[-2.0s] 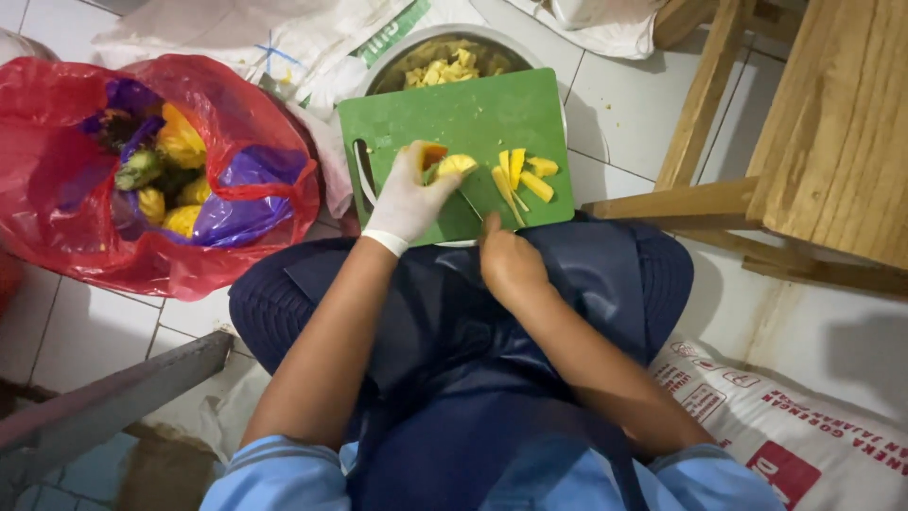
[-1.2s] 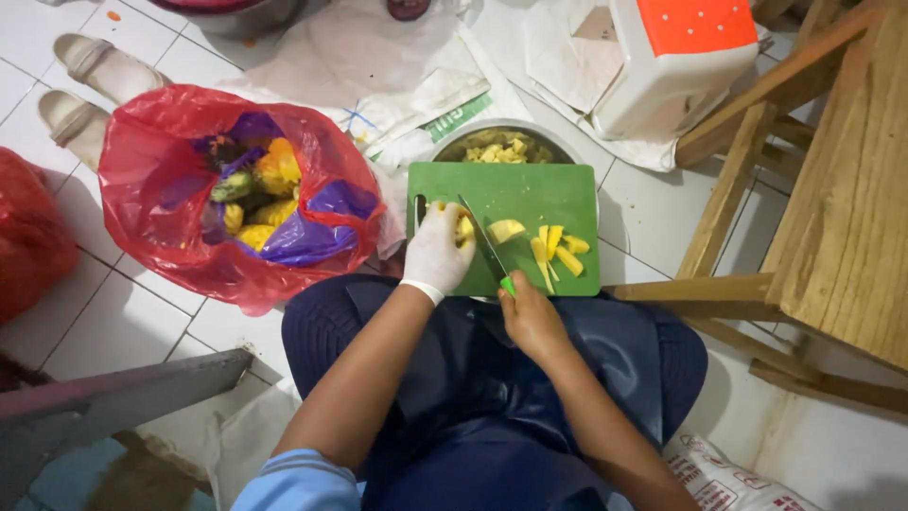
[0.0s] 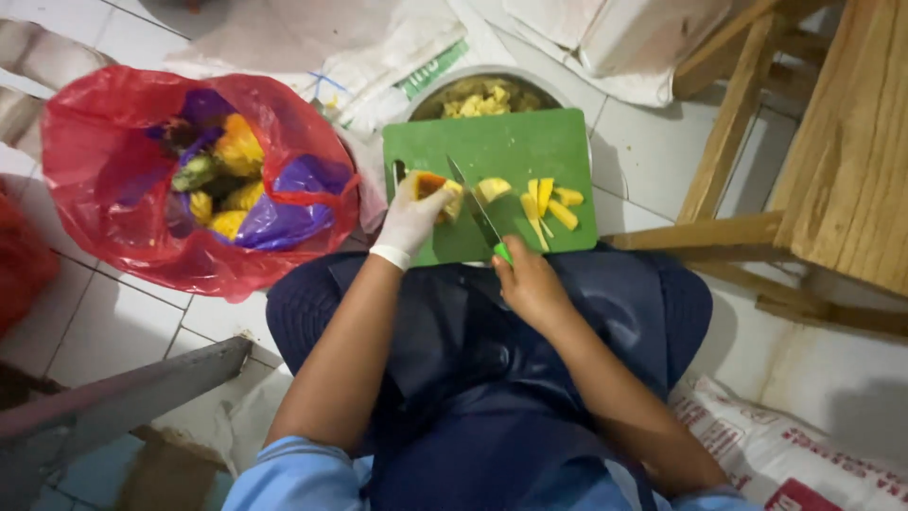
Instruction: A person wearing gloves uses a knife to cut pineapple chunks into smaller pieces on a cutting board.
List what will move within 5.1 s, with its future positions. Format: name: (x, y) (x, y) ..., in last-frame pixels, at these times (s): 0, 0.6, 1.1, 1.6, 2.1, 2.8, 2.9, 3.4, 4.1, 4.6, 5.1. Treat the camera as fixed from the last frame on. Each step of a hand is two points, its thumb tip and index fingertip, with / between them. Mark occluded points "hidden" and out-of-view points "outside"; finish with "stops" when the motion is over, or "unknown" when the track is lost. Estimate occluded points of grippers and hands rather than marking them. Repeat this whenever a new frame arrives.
green-handled knife: (482, 220) (481, 211) (477, 214) (470, 207) (470, 210) (470, 201) (471, 204) (468, 199) (464, 212) (469, 217) (502, 242)
left hand: (454, 191)/(442, 183) (456, 196)/(440, 186) (456, 198)/(440, 190) (458, 204)/(443, 194) (455, 202)/(445, 194) (456, 215)/(450, 189) (457, 214)/(449, 190) (460, 208)/(448, 194) (460, 207)/(449, 199) (445, 203)/(437, 191) (448, 200)/(453, 176)
right hand: (498, 260)/(503, 243) (499, 260)/(504, 239) (498, 265)/(506, 251) (484, 246)/(495, 233) (484, 252)/(496, 238) (487, 251)/(496, 239) (485, 252)/(495, 243) (483, 246)/(491, 236) (488, 254)/(490, 231) (491, 252)/(493, 236) (518, 282)/(528, 267)

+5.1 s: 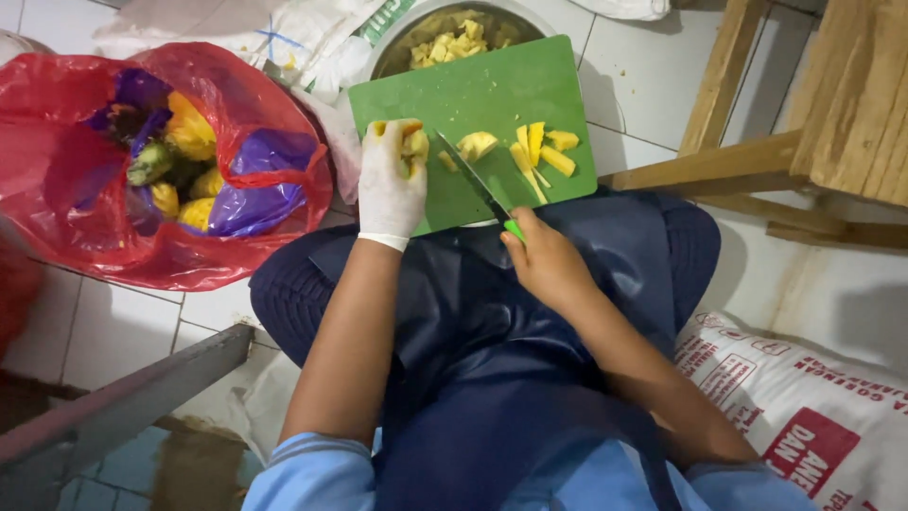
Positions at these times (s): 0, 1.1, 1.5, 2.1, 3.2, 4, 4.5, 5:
green-handled knife: (484, 194) (486, 125) (476, 135) (521, 138) (547, 114) (467, 161) (461, 164) (460, 165)
peeled pineapple chunk: (414, 148) (451, 168) (441, 164) hidden (406, 135) (432, 152) stops
thin pineapple core slice: (447, 160) hidden hidden (493, 168) (520, 107) (544, 109) stops
left hand: (418, 155)/(418, 127) (463, 172)/(456, 163) (452, 177)/(437, 158) (481, 179)/(460, 161) (407, 144)/(385, 124) (433, 150)/(423, 139) (438, 155)/(423, 150) (439, 154)/(426, 152)
right hand: (506, 236)/(515, 218) (472, 181)/(491, 157) (468, 188)/(491, 159) (494, 180)/(519, 151) (535, 148)/(552, 134) (492, 217)/(497, 191) stops

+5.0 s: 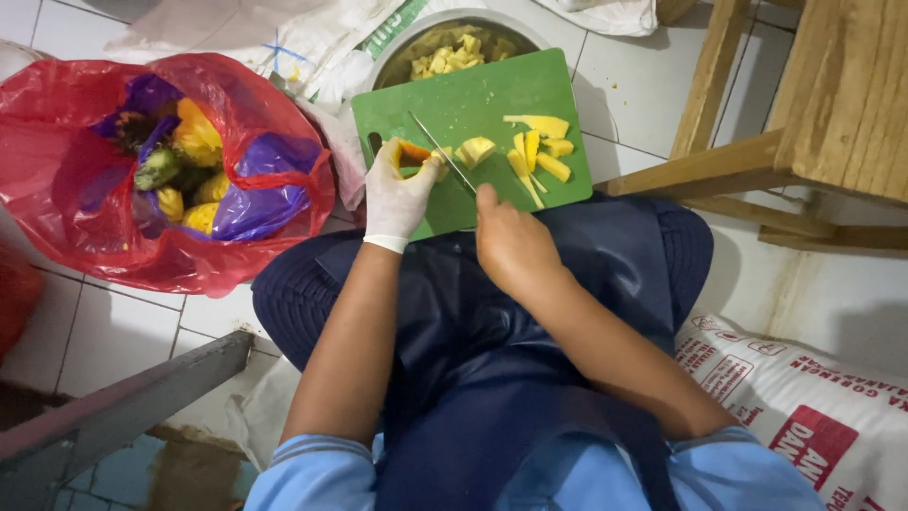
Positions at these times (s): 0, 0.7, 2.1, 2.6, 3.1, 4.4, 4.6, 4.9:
green-handled knife: (458, 173) (458, 172) (461, 188) (485, 190) (465, 165) (445, 162) stops
peeled pineapple chunk: (436, 165) (436, 161) (438, 155) (418, 146) (412, 143) (416, 150) stops
left hand: (439, 162)/(426, 161) (437, 169)/(424, 161) (452, 161)/(443, 147) (397, 150)/(383, 150) (411, 171)/(399, 138) (422, 170)/(405, 150) stops
right hand: (485, 220)/(492, 204) (484, 221)/(490, 199) (489, 223)/(486, 201) (506, 233)/(517, 226) (480, 204)/(492, 199) (467, 204)/(478, 193) (467, 202)/(475, 188) (466, 198)/(478, 179)

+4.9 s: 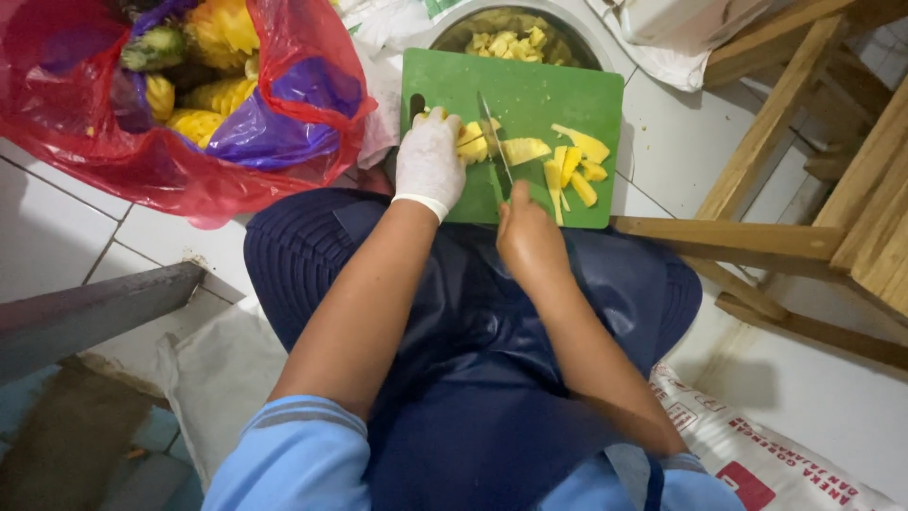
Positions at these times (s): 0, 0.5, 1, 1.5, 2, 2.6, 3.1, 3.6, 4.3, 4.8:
green-handled knife: (499, 159) (489, 163) (484, 159) (480, 162) (477, 161) (469, 168) (502, 151) (497, 157) (492, 157) (486, 153)
peeled pineapple chunk: (472, 141) (468, 143) (463, 148) (460, 148) (453, 150) (450, 153) (459, 154) (475, 150) (471, 149) (467, 152)
bunch of diced pineapple: hidden (488, 136) (488, 136) (488, 136) (488, 136) (488, 136) (508, 119) (506, 128) stops
right hand: (508, 208)/(520, 193) (496, 208)/(508, 190) (498, 209)/(507, 190) (495, 210)/(505, 191) (490, 213)/(501, 195) (486, 213)/(494, 192) (514, 198)/(524, 184) (512, 207)/(522, 191) (505, 205)/(517, 184) (499, 207)/(513, 185)

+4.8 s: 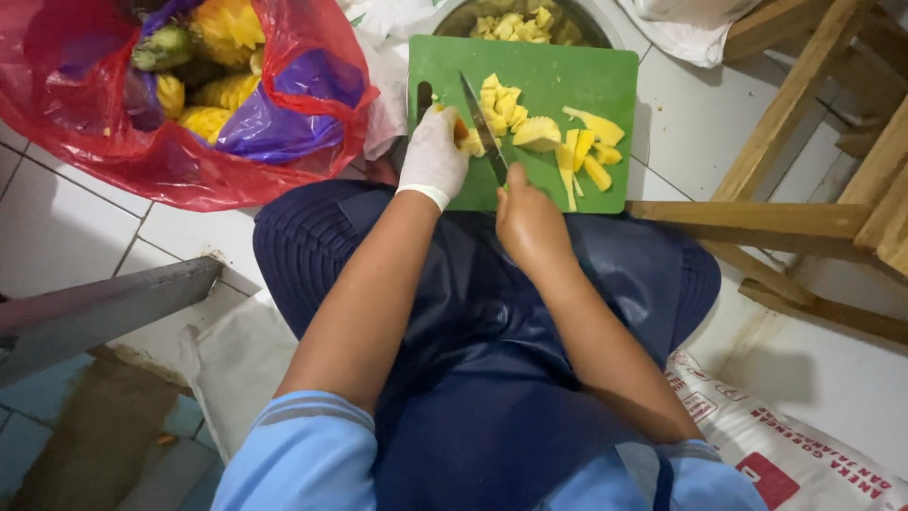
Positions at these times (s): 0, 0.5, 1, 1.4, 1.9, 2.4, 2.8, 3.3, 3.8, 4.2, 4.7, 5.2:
green-handled knife: (488, 141) (482, 139) (484, 145) (477, 140) (578, 157) (568, 181) (535, 160) (585, 100) (521, 148) (624, 125) stops
peeled pineapple wedge: (538, 133) (538, 133) (538, 133) (538, 133) (538, 133) (491, 73) (413, 63) (417, 58) (419, 53) (477, 113) (479, 127) (477, 128)
bunch of diced pineapple: (501, 106) (501, 106) (501, 106) (501, 106) (501, 106) (501, 106) (500, 113) (535, 48) (526, 40) stops
left hand: (469, 146)/(459, 138) (469, 148)/(460, 137) (468, 146)/(460, 141) (470, 146)/(460, 141) (498, 149)/(503, 118) (497, 84)/(489, 52) (415, 55)/(400, 41) (417, 52)/(405, 36) (418, 46)/(404, 33) (476, 121)/(464, 103) (475, 129)/(467, 116) (469, 130)/(466, 117)
right hand: (503, 194)/(517, 172) (497, 186)/(507, 163) (496, 195)/(509, 179) (491, 191)/(499, 173) (560, 207)/(587, 185) (580, 221)/(589, 202) (562, 178)/(567, 174) (596, 110)/(599, 114) (538, 164)/(539, 153) (632, 147)/(639, 140) (648, 151)/(648, 147) (648, 153)/(640, 150)

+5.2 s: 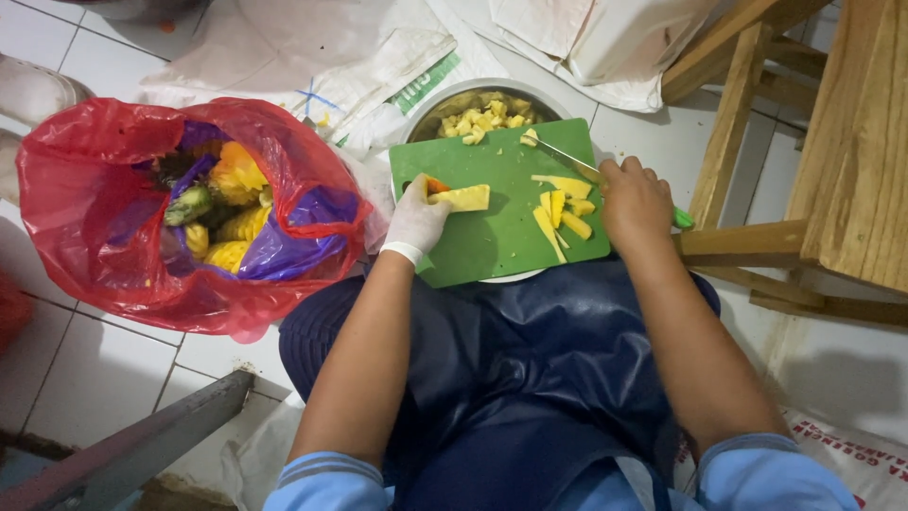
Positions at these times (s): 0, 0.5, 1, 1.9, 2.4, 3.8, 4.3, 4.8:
green-handled knife: (590, 169) (564, 166) (579, 175) (527, 169) (508, 209) (508, 215) (511, 211) (503, 213)
peeled pineapple wedge: (460, 199) (456, 200) (457, 200) (464, 195) (478, 204) (494, 220) stops
left hand: (449, 206)/(444, 195) (443, 207)/(440, 198) (443, 208)/(440, 198) (451, 203)/(446, 193) (479, 221)/(470, 180) (496, 231)/(486, 211) stops
right hand: (612, 186)/(606, 185) (583, 184)/(581, 172) (588, 205)/(602, 190) (540, 207)/(545, 185) (523, 247)/(526, 231) (521, 251)/(525, 244) (525, 251)/(529, 238) (517, 253)/(521, 244)

